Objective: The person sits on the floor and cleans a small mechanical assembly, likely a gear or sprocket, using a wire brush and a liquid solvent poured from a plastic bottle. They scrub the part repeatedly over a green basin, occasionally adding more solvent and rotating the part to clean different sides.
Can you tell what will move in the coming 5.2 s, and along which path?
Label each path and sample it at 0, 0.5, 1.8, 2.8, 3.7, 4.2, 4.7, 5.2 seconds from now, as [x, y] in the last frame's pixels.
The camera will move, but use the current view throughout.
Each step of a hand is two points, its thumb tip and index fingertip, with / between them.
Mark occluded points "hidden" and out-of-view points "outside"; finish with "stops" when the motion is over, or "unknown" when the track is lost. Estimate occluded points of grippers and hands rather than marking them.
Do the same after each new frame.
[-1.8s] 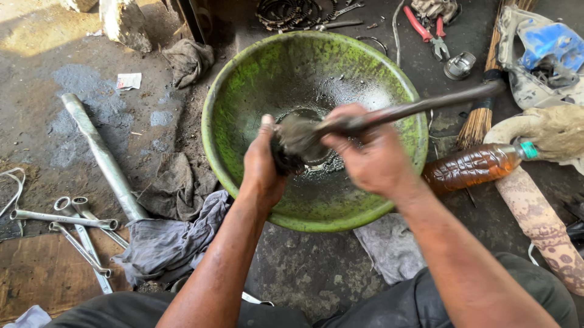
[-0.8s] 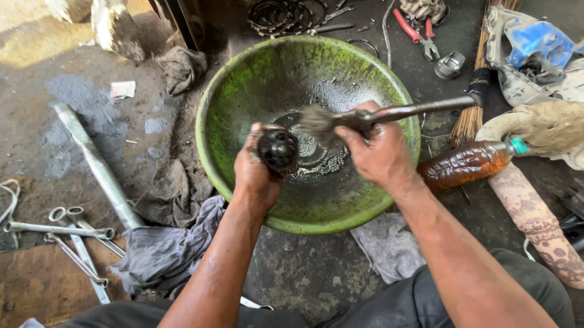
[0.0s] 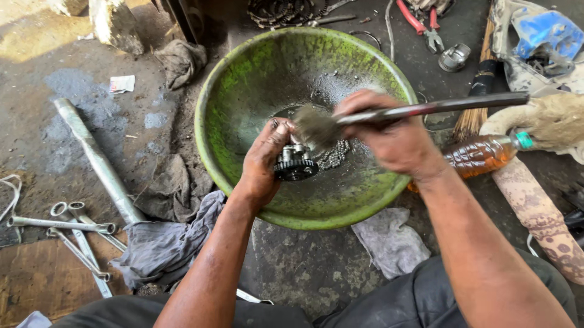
small metal gear assembly: [295, 162] [289, 165] [264, 134] [258, 139] [277, 144] [257, 137] [272, 131] [279, 134]
long-handled cleaning brush: [379, 116] [349, 134] [365, 120] [331, 149] [337, 140] [314, 163] [315, 148] [315, 148]
plastic bottle of amber solvent with green cap: [474, 157] [474, 157] [474, 157] [474, 157] [474, 157] [474, 157] [474, 157] [456, 154]
left hand: [277, 127]/[292, 129] [272, 130]/[287, 119] [231, 124]/[257, 123] [226, 134]/[262, 124] [247, 125]/[267, 113] [219, 126]/[243, 111] [276, 131]/[259, 120] [284, 133]/[279, 121]
right hand: [341, 135]/[337, 134] [329, 144]/[326, 140] [329, 128]/[331, 123] [318, 140]/[313, 144] [305, 146]/[305, 140] [302, 170]/[309, 164] [449, 157]/[480, 185] [434, 153]/[440, 149]

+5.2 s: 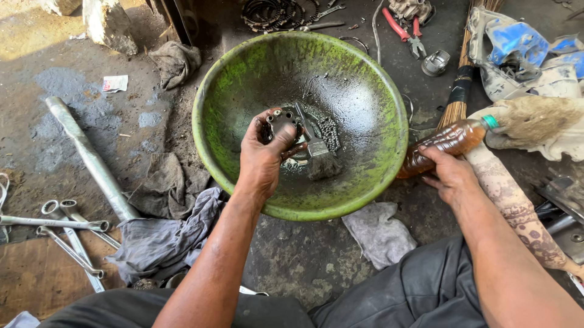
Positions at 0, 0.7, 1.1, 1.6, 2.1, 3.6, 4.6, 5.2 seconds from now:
small metal gear assembly: [282, 127] [299, 150] [296, 146] [297, 141] [299, 147] [296, 140] [294, 136] [293, 149]
plastic bottle of amber solvent with green cap: [445, 146] [423, 85] [364, 108] [368, 109] [372, 108] [434, 79] [463, 127] [471, 141]
left hand: [287, 125]/[282, 114] [308, 134]/[313, 136] [313, 135]/[315, 129] [321, 143]/[310, 126] [309, 125]/[310, 126] [278, 119]/[290, 118] [281, 122]/[288, 115] [280, 140]/[285, 127]
right hand: [424, 150]/[430, 147] [408, 98]/[429, 59] [367, 124]/[355, 89] [370, 124]/[350, 96] [365, 124]/[349, 96] [410, 94]/[439, 54] [461, 131]/[474, 116] [474, 136]/[513, 119]

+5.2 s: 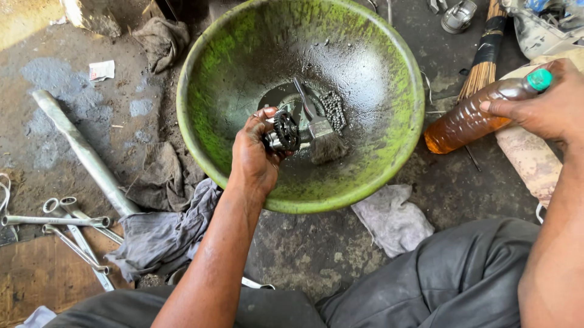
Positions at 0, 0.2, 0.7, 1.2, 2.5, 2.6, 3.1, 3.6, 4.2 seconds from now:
small metal gear assembly: [282, 133] [276, 129] [276, 121] [282, 127] [273, 116] [280, 118] [290, 127] [292, 134] [283, 131]
long-handled cleaning brush: [318, 126] [318, 126] [318, 126] [318, 126] [345, 98] [360, 86] [380, 82] [354, 100] [363, 80]
plastic bottle of amber solvent with green cap: [482, 114] [479, 114] [483, 122] [462, 129] stops
left hand: [267, 124]/[271, 109] [262, 121]/[265, 105] [265, 123]/[265, 103] [255, 100]/[280, 100] [261, 116]/[264, 87] [269, 118]/[275, 87] [277, 124]/[283, 90] [280, 126]/[282, 91] [266, 126]/[279, 95]
right hand: [491, 106]/[539, 83] [495, 106]/[542, 81] [496, 115]/[546, 83] [495, 95]/[561, 47] [341, 113]/[345, 93] [348, 98]/[353, 86] [348, 100]/[345, 94] [340, 104]/[335, 105] [330, 100]/[326, 94]

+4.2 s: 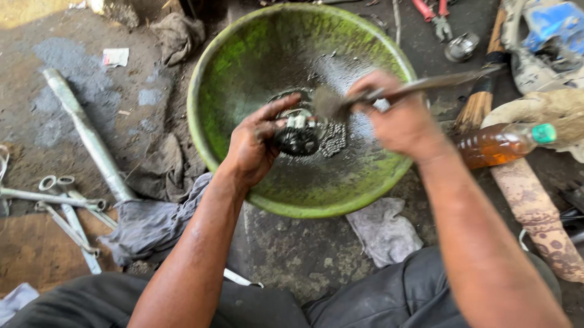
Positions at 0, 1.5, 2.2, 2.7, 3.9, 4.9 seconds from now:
small metal gear assembly: [297, 135] [290, 148] [285, 140] [286, 137] [279, 137] [267, 131]
long-handled cleaning brush: [383, 94] [370, 109] [394, 108] [345, 121] [350, 119] [368, 118]
left hand: [282, 128]/[297, 100] [275, 105]/[291, 115] [260, 97]/[285, 103] [251, 99]/[279, 107] [246, 99]/[271, 111] [226, 100]/[265, 108]
right hand: [348, 109]/[347, 103] [343, 125]/[337, 122] [343, 136]/[345, 130] [321, 131]/[324, 123] [328, 123]/[323, 119] [327, 126]/[325, 123]

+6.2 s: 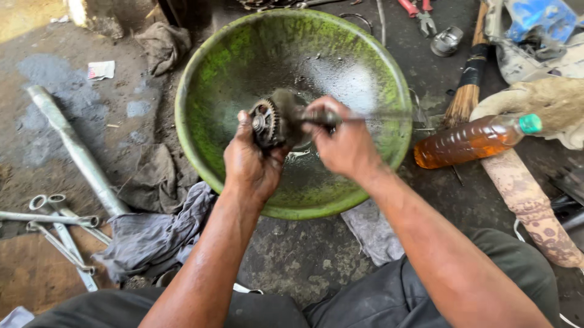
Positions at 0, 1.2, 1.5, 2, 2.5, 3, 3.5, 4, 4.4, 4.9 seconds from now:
small metal gear assembly: [268, 123] [267, 114] [268, 114] [271, 110] [268, 113] [277, 118] [280, 120] [273, 119] [275, 115] [270, 115]
long-handled cleaning brush: [328, 117] [331, 119] [338, 109] [348, 106] [371, 100] [360, 88] [351, 104] [360, 120] [340, 120] [353, 118]
left hand: [240, 110]/[272, 104] [238, 107]/[266, 106] [238, 103]/[264, 107] [254, 105]/[266, 102] [238, 104]/[263, 104] [251, 104]/[276, 105] [260, 107]/[275, 109] [253, 104]/[266, 107] [255, 101]/[261, 109] [250, 101]/[257, 108]
right hand: [310, 121]/[312, 115] [308, 124]/[311, 117] [314, 117]/[317, 111] [325, 113]/[330, 108] [320, 115]/[325, 113] [326, 107]/[327, 106] [324, 113]/[328, 111] [319, 121]/[323, 116] [320, 119]/[326, 116] [314, 129]/[316, 124]

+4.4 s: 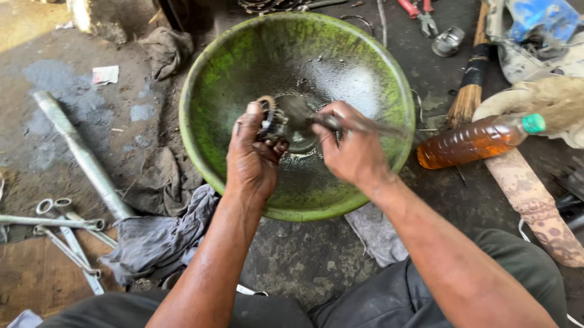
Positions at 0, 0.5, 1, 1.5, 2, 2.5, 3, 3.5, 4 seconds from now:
small metal gear assembly: [271, 119] [266, 119] [269, 123] [267, 124] [265, 128] [257, 133] [265, 136] [257, 132] [262, 138]
long-handled cleaning brush: [336, 123] [349, 121] [363, 101] [335, 118] [363, 118] [326, 126] [330, 138] [343, 118] [313, 137]
left hand: [251, 107]/[257, 114] [246, 107]/[253, 113] [249, 109]/[254, 116] [250, 112]/[251, 113] [246, 114]/[256, 113] [236, 110]/[248, 115] [241, 113]/[258, 113] [235, 112]/[249, 117] [234, 113]/[256, 121]
right hand: [316, 123]/[322, 120] [310, 133]/[312, 128] [323, 117]/[326, 112] [310, 124]/[314, 122] [317, 125]/[322, 121] [313, 120]/[317, 120] [301, 137]/[305, 135] [303, 132]/[309, 127] [296, 143]/[301, 136]

